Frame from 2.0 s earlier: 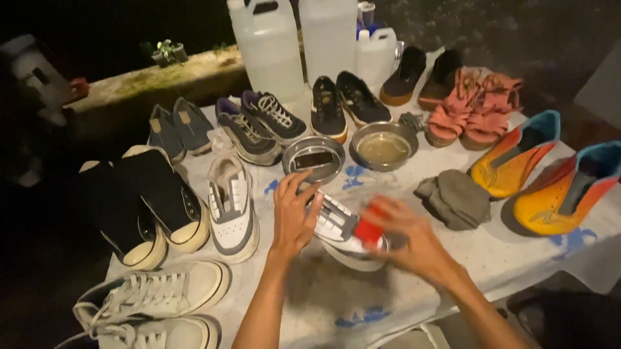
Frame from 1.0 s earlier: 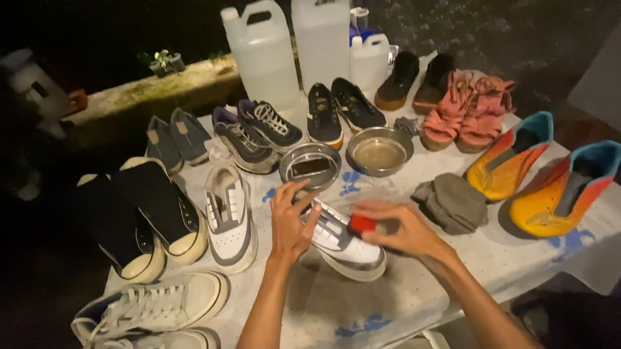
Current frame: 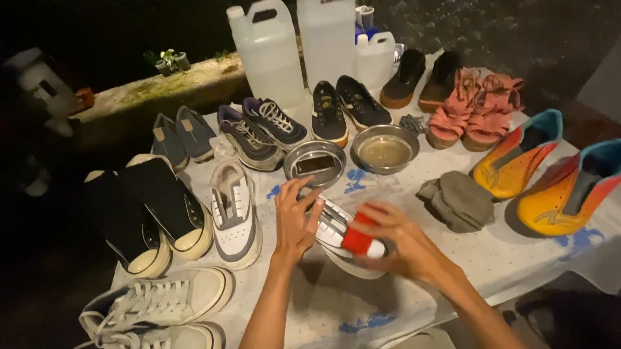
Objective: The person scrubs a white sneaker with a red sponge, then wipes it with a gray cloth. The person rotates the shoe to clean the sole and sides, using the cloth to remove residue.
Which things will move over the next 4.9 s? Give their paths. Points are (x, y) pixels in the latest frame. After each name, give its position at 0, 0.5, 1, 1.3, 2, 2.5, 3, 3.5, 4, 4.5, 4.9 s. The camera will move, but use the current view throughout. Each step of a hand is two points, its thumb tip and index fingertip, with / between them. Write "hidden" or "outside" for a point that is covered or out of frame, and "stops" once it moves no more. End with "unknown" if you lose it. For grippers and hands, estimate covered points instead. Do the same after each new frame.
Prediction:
red scrubbing sponge: (362, 231) (371, 233) (379, 238) (380, 232) (367, 246) (373, 243) (376, 235) (382, 237) (383, 239) (379, 242) (383, 231)
right hand: (357, 260)/(351, 226) (364, 266)/(358, 229) (369, 272)/(364, 232) (367, 266)/(365, 225) (352, 272)/(351, 242) (362, 277)/(358, 238) (386, 276)/(360, 261) (357, 261)/(365, 233) (357, 264)/(365, 234) (364, 267)/(367, 236) (364, 258)/(368, 224)

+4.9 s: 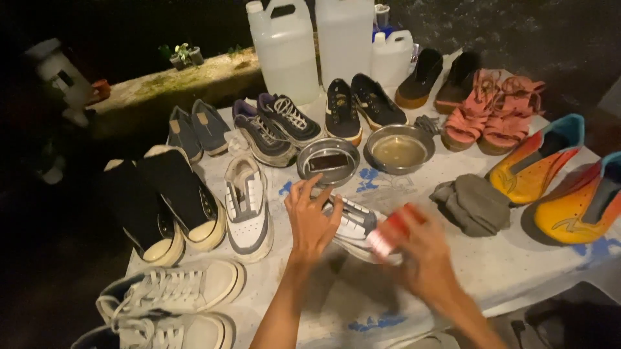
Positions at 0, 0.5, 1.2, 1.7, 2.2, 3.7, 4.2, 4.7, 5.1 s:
white and gray sneaker: (355, 225) (356, 226) (356, 223) (354, 222) (354, 223) (348, 237) stops
red scrubbing sponge: (396, 230) (401, 233) (383, 240) (405, 221) (406, 221) (389, 233) (401, 238) (389, 242) (367, 263)
left hand: (338, 197)/(333, 189) (338, 197)/(332, 191) (339, 197)/(333, 190) (338, 197)/(332, 190) (336, 206)/(333, 192) (330, 214)/(339, 198) stops
right hand: (376, 256)/(382, 222) (372, 252)/(385, 229) (356, 256)/(376, 231) (387, 249)/(390, 217) (397, 251)/(391, 220) (366, 266)/(368, 228) (375, 264)/(376, 228) (364, 275)/(370, 234) (353, 284)/(356, 251)

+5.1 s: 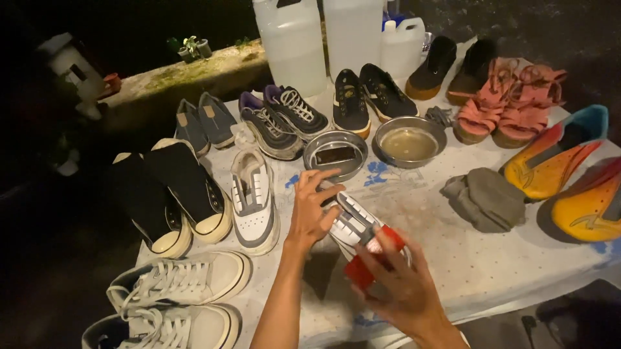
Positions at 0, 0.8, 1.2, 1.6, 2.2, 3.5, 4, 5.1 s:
red scrubbing sponge: (375, 257) (402, 261) (409, 248) (401, 253) (389, 249) (399, 234) (394, 252) (390, 238)
right hand: (360, 278)/(364, 245) (384, 284)/(394, 249) (394, 278)/(398, 237) (387, 278)/(388, 239) (375, 273)/(379, 236) (371, 258)/(381, 227) (372, 280)/(381, 233) (375, 265)/(377, 231)

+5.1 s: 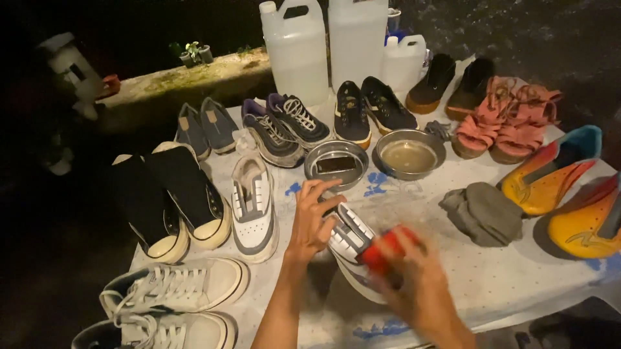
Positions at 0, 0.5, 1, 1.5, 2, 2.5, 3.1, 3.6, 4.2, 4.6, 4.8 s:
red scrubbing sponge: (389, 249) (397, 258) (392, 277) (407, 283) (403, 284) (357, 153) (331, 169) (333, 175) (340, 172) stops
gray cloth: (482, 214) (482, 214) (482, 214) (482, 214) (482, 214) (482, 214) (482, 214) (482, 214) (483, 209) (428, 227) (377, 240)
right hand: (373, 276)/(377, 242) (375, 289)/(383, 249) (378, 310)/(395, 253) (388, 308)/(404, 261) (391, 313)/(397, 264) (339, 166)/(353, 147) (327, 168)/(338, 164) (330, 162)/(337, 162) (454, 225)/(459, 197) (439, 230)/(434, 205) (396, 247)/(382, 238)

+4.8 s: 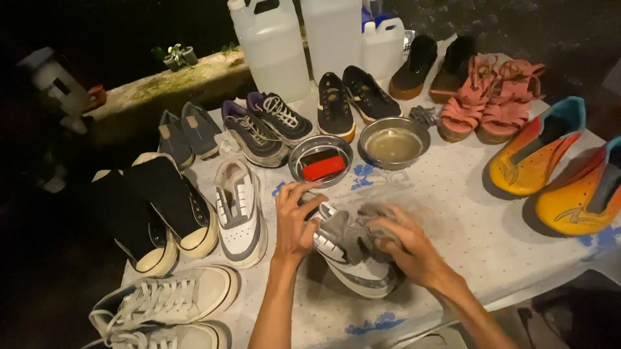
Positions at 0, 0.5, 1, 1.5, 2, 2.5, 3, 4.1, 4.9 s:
gray cloth: (362, 236) (376, 250) (382, 247) (386, 265) (365, 245) (359, 250) (398, 260) (384, 260) (396, 258)
right hand: (384, 239)/(369, 232) (381, 268)/(362, 246) (409, 257)/(383, 249) (381, 287)/(359, 276) (369, 261)/(348, 253) (377, 285)/(355, 260) (416, 288)/(390, 289) (382, 287)/(365, 266) (388, 278)/(378, 264)

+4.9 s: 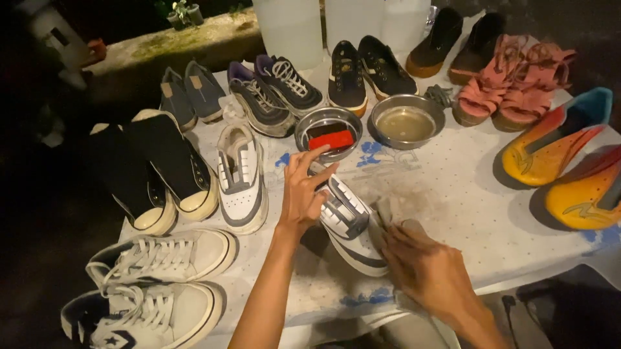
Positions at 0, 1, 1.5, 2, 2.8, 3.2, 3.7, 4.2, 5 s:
gray cloth: (401, 238) (385, 251) (393, 227) (380, 214) (381, 218) (374, 216) (387, 220) stops
left hand: (323, 195)/(341, 168) (320, 193)/(343, 167) (323, 194)/(342, 166) (324, 195)/(345, 165) (325, 195)/(342, 166) (325, 194)/(342, 166) (327, 194)/(342, 168) (324, 196)/(343, 167) (330, 211)/(343, 165)
right hand: (388, 257)/(379, 242) (413, 276)/(386, 270) (392, 251)/(375, 233) (389, 234)/(367, 219) (374, 239)/(368, 239) (388, 222)/(356, 211) (401, 252)/(364, 241) (392, 253)/(350, 230) (396, 253)/(364, 234)

